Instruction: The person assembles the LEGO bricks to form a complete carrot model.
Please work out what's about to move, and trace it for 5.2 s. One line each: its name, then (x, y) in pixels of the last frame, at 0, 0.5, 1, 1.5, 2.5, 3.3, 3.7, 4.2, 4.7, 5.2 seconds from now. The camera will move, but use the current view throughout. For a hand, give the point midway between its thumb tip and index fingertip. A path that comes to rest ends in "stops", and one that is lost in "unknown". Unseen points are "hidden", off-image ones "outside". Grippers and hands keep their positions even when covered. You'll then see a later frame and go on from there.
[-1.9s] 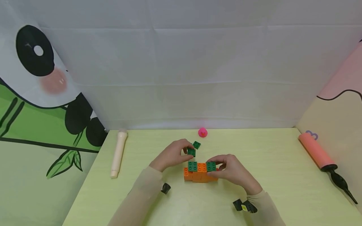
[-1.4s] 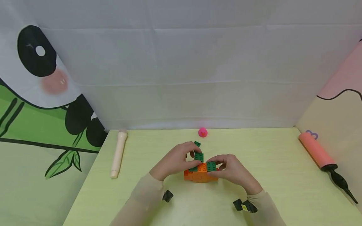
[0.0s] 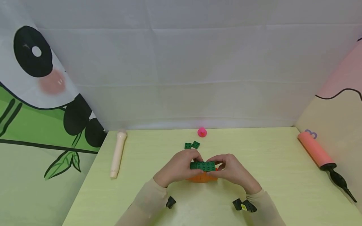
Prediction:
small green square brick: (196, 144) (196, 144) (196, 144) (196, 144) (196, 144) (196, 144) (196, 144) (195, 144) (200, 146) (207, 148)
left hand: (197, 167) (197, 168) (197, 169) (198, 169) (193, 168) (192, 167) (189, 166) stops
right hand: (201, 168) (201, 169) (201, 169) (201, 169) (199, 168) (199, 146) (192, 145) (191, 145) (196, 148) (202, 149)

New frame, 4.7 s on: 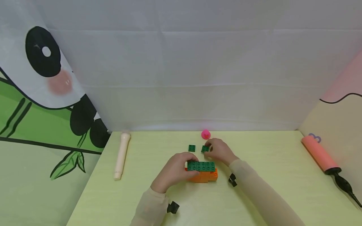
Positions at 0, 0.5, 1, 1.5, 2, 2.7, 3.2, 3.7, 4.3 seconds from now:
small green square brick: (205, 149) (212, 151) (218, 154) (216, 163) stops
right hand: (200, 150) (206, 152) (211, 155) (209, 164) (207, 164) (206, 164) (207, 164) (205, 165) (203, 167)

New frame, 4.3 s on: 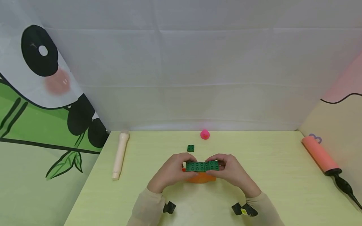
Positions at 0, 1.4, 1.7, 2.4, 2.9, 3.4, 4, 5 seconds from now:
orange and green LEGO carrot: (201, 176) (199, 175) (199, 175) (199, 175) (200, 174) (202, 171) (205, 166) (205, 166)
small green square brick: (200, 167) (200, 167) (200, 167) (200, 167) (201, 165) (204, 162) (206, 157) (206, 157)
small green square brick: (214, 165) (214, 165) (214, 165) (214, 165) (214, 163) (217, 161) (219, 156) (219, 156)
left hand: (193, 169) (186, 148) (187, 148) (187, 150) (185, 148) (185, 148) (191, 152) (192, 156)
right hand: (201, 168) (201, 168) (201, 168) (201, 167) (201, 166) (204, 164) (206, 158) (206, 159)

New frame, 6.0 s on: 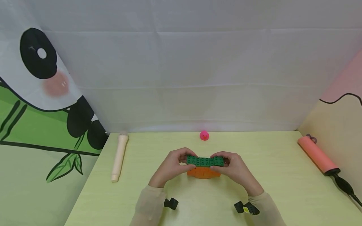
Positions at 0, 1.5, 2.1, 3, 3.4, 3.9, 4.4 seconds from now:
small green square brick: (205, 161) (206, 162) (205, 158) (204, 150) (203, 152) (202, 154) (201, 156)
small green square brick: (219, 161) (219, 161) (218, 157) (216, 148) (214, 151) (213, 154) (212, 155)
small green square brick: (191, 160) (191, 160) (191, 157) (192, 147) (191, 150) (191, 153) (191, 155)

